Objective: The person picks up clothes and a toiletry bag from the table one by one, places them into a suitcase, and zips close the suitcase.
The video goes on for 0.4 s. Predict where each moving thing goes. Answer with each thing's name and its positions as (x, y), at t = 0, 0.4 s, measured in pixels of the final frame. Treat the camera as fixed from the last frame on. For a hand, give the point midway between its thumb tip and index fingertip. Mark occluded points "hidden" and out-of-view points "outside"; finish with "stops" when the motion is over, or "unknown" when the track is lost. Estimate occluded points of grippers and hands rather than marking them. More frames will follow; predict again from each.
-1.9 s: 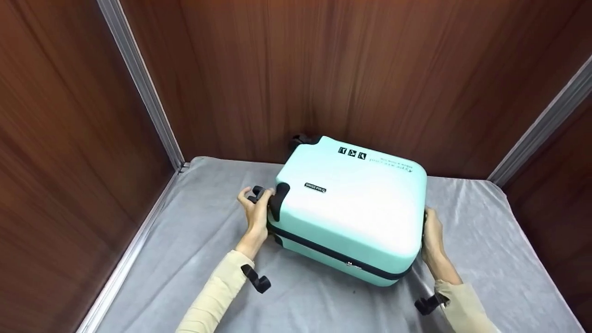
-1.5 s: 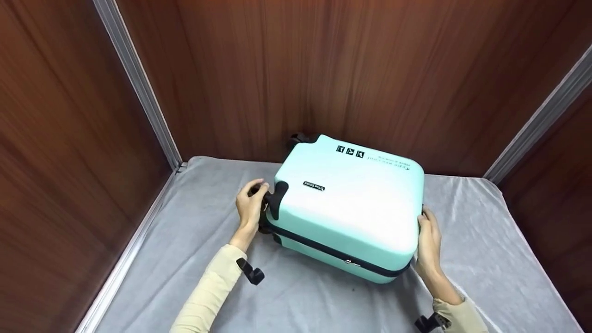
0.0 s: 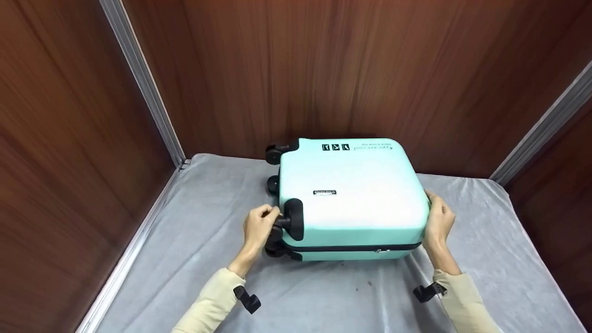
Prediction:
left hand: (284, 209) (282, 190)

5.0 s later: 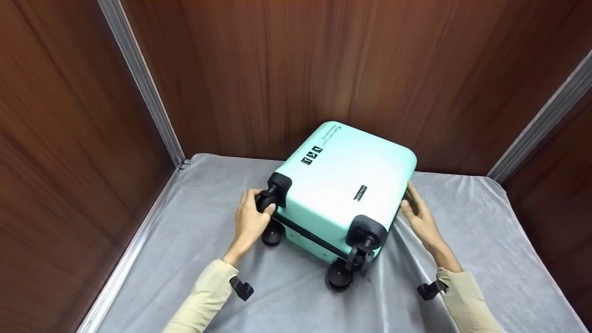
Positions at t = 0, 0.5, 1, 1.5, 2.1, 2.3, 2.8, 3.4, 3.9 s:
left hand: (273, 194) (295, 190) (344, 219) (345, 221) (350, 222) (353, 220) (349, 217) stops
right hand: (410, 188) (412, 196) (409, 194) (413, 194) (408, 202) (409, 203) (409, 207) (409, 219) (398, 224)

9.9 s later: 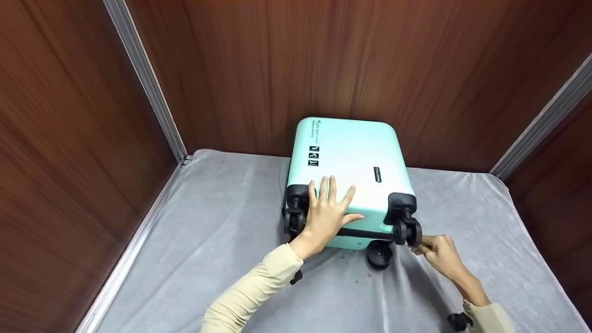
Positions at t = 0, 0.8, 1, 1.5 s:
right hand: (420, 243) (409, 249) stops

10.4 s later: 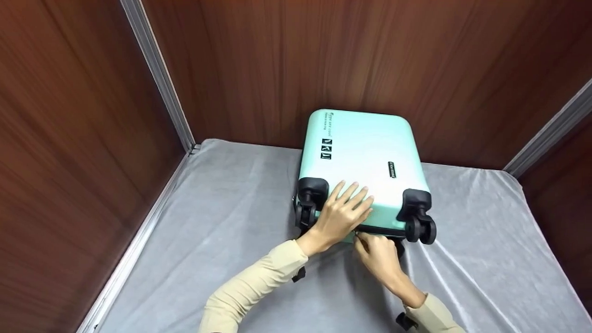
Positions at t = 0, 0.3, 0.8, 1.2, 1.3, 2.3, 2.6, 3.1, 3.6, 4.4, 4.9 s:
left hand: (376, 201) (370, 209) (364, 235) (355, 242) (354, 241) (352, 240) (357, 240) (352, 236) (356, 233) stops
right hand: (363, 240) (362, 238) (365, 240) (364, 241) (365, 241) (365, 244) (366, 242) (364, 241) (369, 230) (368, 199) (369, 199)

